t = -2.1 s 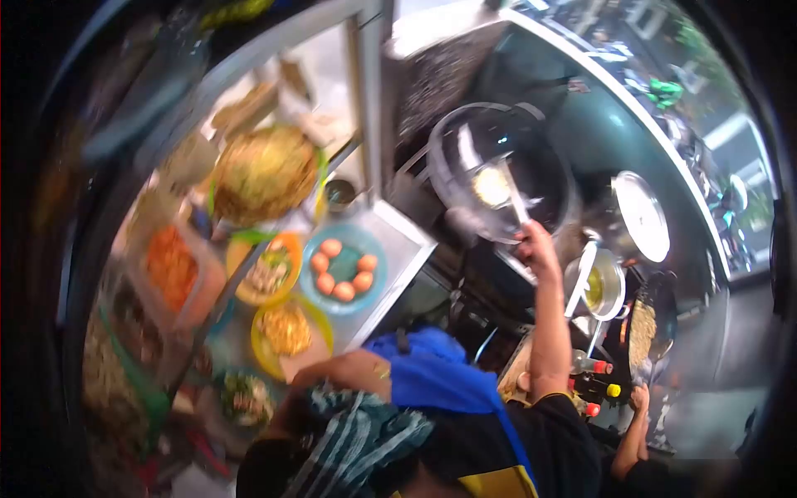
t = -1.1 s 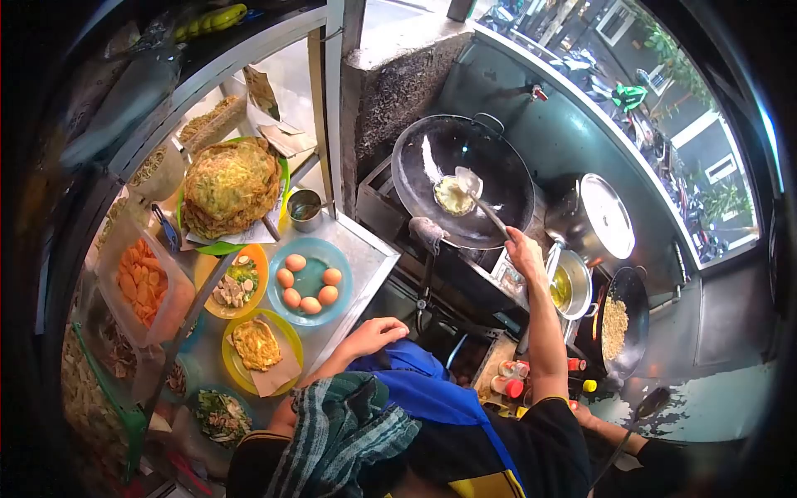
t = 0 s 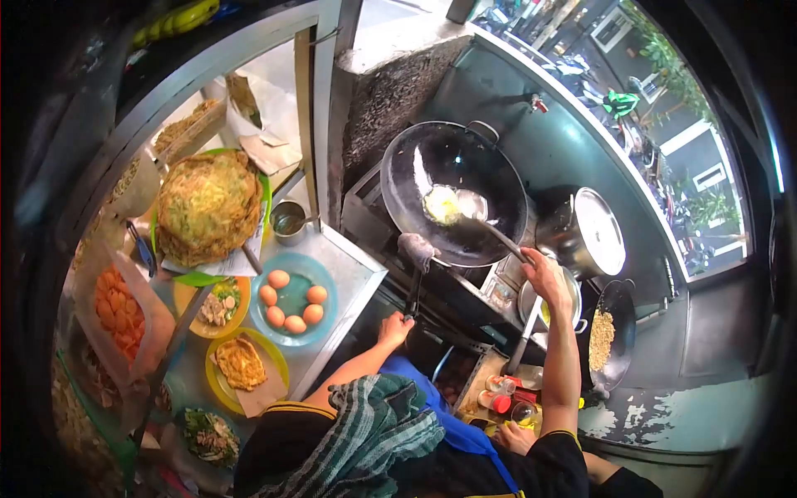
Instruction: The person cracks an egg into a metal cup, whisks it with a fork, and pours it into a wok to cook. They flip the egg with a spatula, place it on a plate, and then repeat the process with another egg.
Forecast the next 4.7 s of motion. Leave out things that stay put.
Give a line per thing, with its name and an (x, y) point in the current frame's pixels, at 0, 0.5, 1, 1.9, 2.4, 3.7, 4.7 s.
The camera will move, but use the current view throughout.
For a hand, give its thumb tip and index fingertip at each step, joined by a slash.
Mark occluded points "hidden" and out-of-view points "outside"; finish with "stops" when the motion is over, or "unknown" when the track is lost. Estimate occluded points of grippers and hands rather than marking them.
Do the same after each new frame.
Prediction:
long metal spatula: (496, 233) (502, 249) (495, 243) (485, 231) (471, 228) (488, 184) (464, 221)
fried egg: (442, 204) (448, 203) (448, 203) (453, 205) (450, 192) (435, 194) (441, 180)
left hand: (414, 321)/(403, 320) (410, 322)/(407, 318) (413, 323)/(408, 317) (388, 352)/(384, 346) (369, 358)/(367, 352) (368, 395)/(369, 387) (369, 367)/(371, 361)
right hand: (527, 264)/(526, 247) (542, 261)/(536, 247) (532, 252)/(524, 239) (512, 245)/(507, 231) (477, 251)/(479, 240) (517, 200)/(511, 192) (477, 254)/(483, 238)

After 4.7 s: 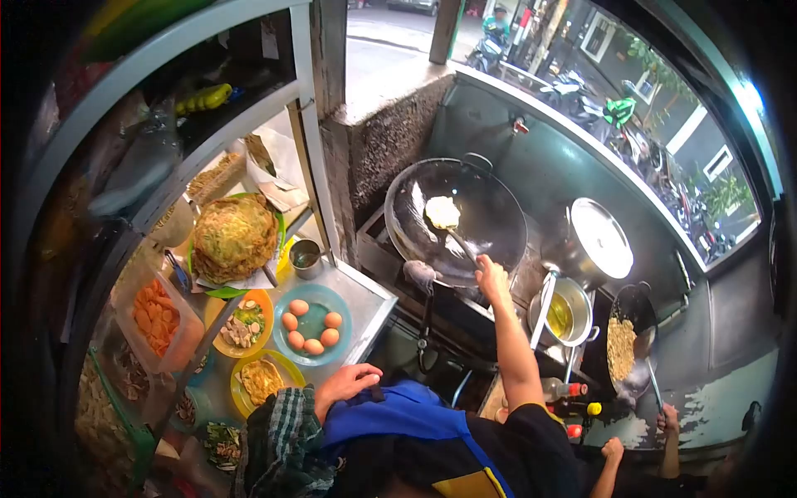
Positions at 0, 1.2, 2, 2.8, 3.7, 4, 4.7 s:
long metal spatula: (462, 245) (465, 201) (481, 234) (475, 255) (466, 265) stops
brown egg: (333, 320) (333, 320) (333, 320) (333, 320) (333, 320) (331, 320) (411, 361)
fried egg: (442, 212) (437, 218) (447, 236) stops
left hand: (377, 379)/(381, 375) (419, 352)/(411, 341) (427, 345)/(414, 343) (427, 343)/(417, 338) (424, 346)/(421, 338) (381, 355)/(380, 351) (325, 261)/(314, 257)
right hand: (477, 274)/(481, 258) (493, 214)/(492, 205) (503, 254)/(503, 248) (491, 270)/(485, 268) (438, 294)/(439, 286) (341, 320)/(328, 315) (402, 361)/(404, 349)

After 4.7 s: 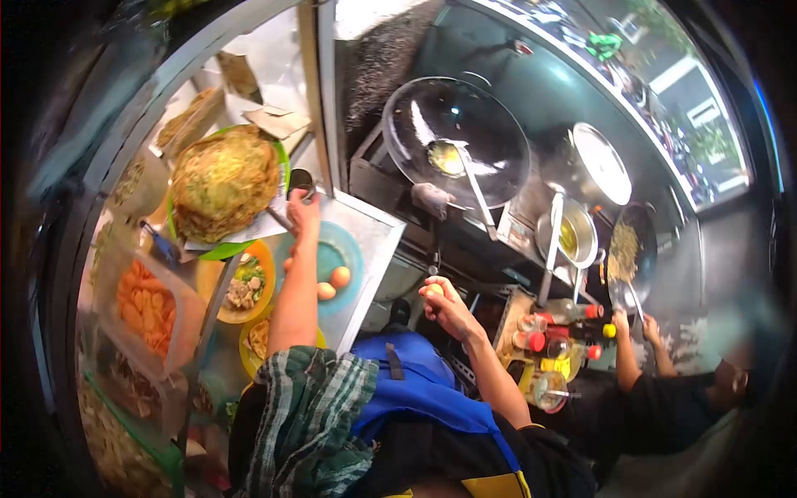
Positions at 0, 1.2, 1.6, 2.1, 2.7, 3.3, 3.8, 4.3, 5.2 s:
metal cup: (300, 186) (500, 367) (523, 398) (532, 415) (531, 421) (530, 429) (519, 413) (532, 423) (521, 412)
metal fork: (309, 194) hidden hidden hidden hidden hidden hidden (549, 434) (510, 427)
brown egg: (433, 291) (511, 353) (523, 389) hidden hidden hidden (509, 419) hidden hidden
left hand: (324, 194)/(310, 191) (484, 386)/(490, 374) (502, 416)/(516, 404) (512, 431)/(526, 420) (511, 433)/(522, 424) (508, 441)/(526, 428) (502, 428)/(509, 419) (509, 434)/(539, 418) (506, 425)/(529, 412)
right hand: (429, 293)/(428, 280) (514, 366)/(526, 355) (527, 407)/(540, 402) (531, 417)/(544, 414) (547, 420)/(557, 415) (548, 428)/(558, 421) (518, 429)/(527, 425) (561, 437)/(554, 433) (564, 397)/(565, 391)

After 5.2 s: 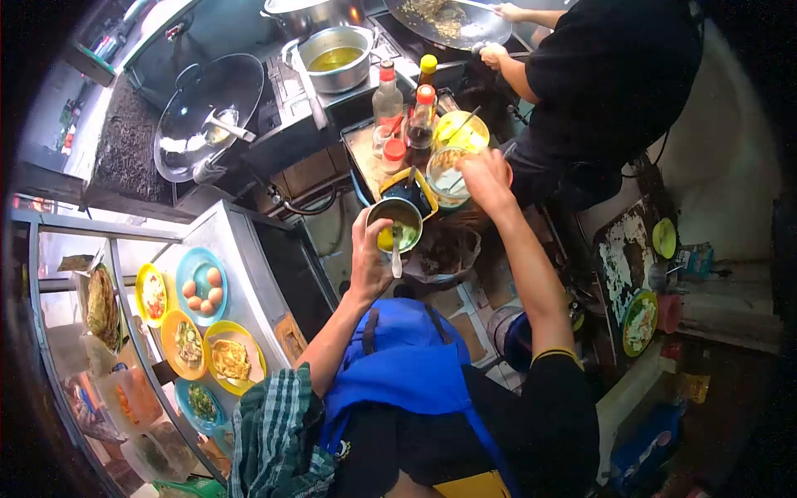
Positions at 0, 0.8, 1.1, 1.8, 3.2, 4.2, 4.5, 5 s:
metal cup: (395, 227) (389, 206) (407, 198) (371, 209) (183, 458) (177, 446) (162, 398) (152, 325)
metal fork: (396, 254) (363, 203) hidden hidden hidden (199, 455) (179, 408) hidden
left hand: (407, 253)/(390, 220) (399, 230)/(379, 215) (416, 222)/(395, 204) (386, 234)/(359, 221) (192, 442)/(182, 466) (189, 437)/(189, 459) (178, 394)/(173, 414) (172, 327)/(156, 337)
right hand: (465, 165)/(459, 158) (478, 176)/(476, 175) (489, 187)/(487, 179) (471, 185)/(464, 172) (126, 481)/(126, 477) (126, 471)/(129, 473) (148, 402)/(151, 399) (144, 320)/(143, 319)

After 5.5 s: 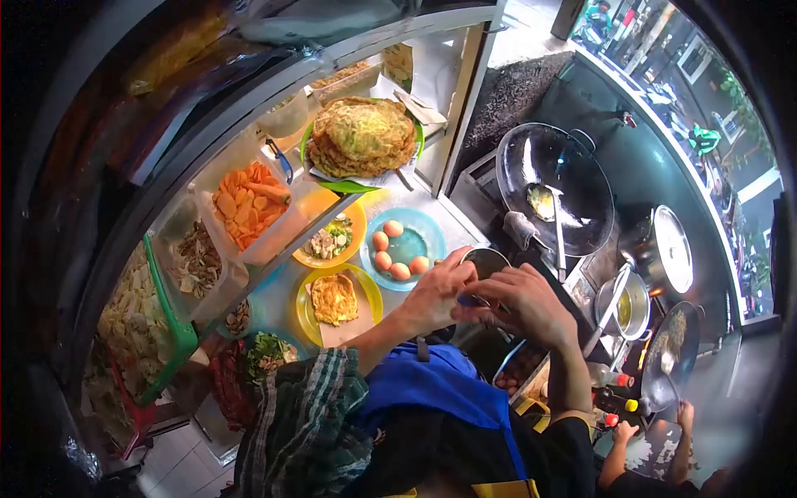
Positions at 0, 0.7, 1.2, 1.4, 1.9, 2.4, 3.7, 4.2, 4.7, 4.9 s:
long metal spatula: (559, 234) (559, 234) (559, 234) (559, 234) (561, 232) (577, 206) (569, 177) (576, 220) (545, 221) (534, 212)
metal cup: (483, 271) (509, 257) (510, 256) (508, 259) (479, 265) (449, 265) (430, 251) (429, 254) (458, 240) (475, 222)
metal fork: hidden (529, 261) (528, 260) (528, 266) (460, 280) (430, 276) (405, 256) (401, 262) (431, 245) (451, 225)
fried egg: (542, 202) (542, 202) (542, 202) (542, 202) (542, 202) (542, 202) (530, 173) (537, 193) (517, 180) (507, 170)
left hand: (479, 311)/(469, 281) (504, 285)/(502, 228) (508, 283)/(503, 232) (508, 285)/(501, 234) (485, 293)/(469, 272) (460, 292)/(437, 274) (445, 278)/(419, 233) (442, 283)/(417, 255) (465, 268)/(449, 231) (479, 250)/(462, 220)
right hand: (490, 310)/(473, 291) (540, 247)/(537, 242) (537, 255)/(537, 246) (527, 261)/(526, 255) (565, 268)/(577, 262) (593, 235)/(593, 225) (592, 188)/(591, 191) (591, 247)/(595, 235) (560, 254)/(565, 242) (553, 246)/(558, 234)

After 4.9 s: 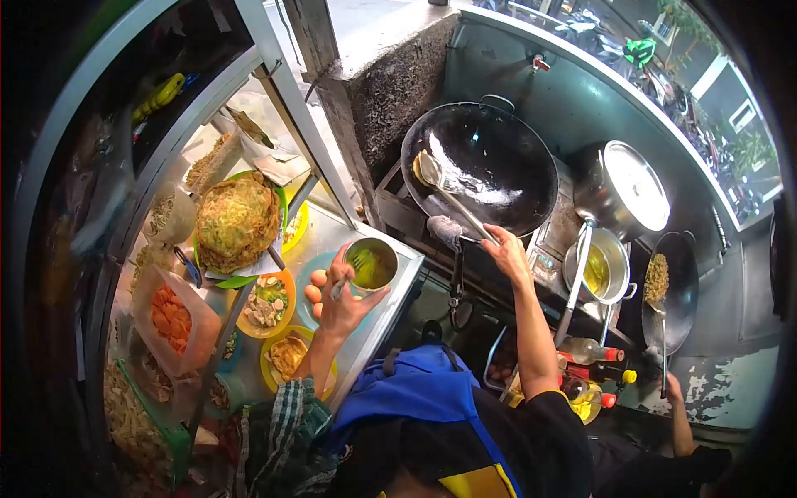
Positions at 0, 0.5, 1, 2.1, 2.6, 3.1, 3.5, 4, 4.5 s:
long metal spatula: (458, 208) (462, 208) (462, 211) (477, 192) (484, 194) (485, 196) stops
metal cup: (370, 264) (396, 237) (407, 222) (470, 159) (471, 152) (479, 148) (489, 128) (499, 122) (484, 159)
metal fork: (345, 276) (367, 247) (377, 237) (484, 174) (493, 185) (500, 187) (509, 174) (516, 170) (485, 143)
fried egg: (422, 168) (426, 167) (429, 166) (441, 156) (447, 156) (449, 157) (451, 149) (455, 172) (450, 158)
left hand: (386, 289)/(352, 270) (408, 266)/(378, 244) (415, 247)/(389, 225) (462, 173)/(479, 159) (477, 170)/(487, 165) (492, 167)/(498, 163) (502, 151)/(509, 146) (510, 145)/(516, 141) (482, 173)/(480, 146)

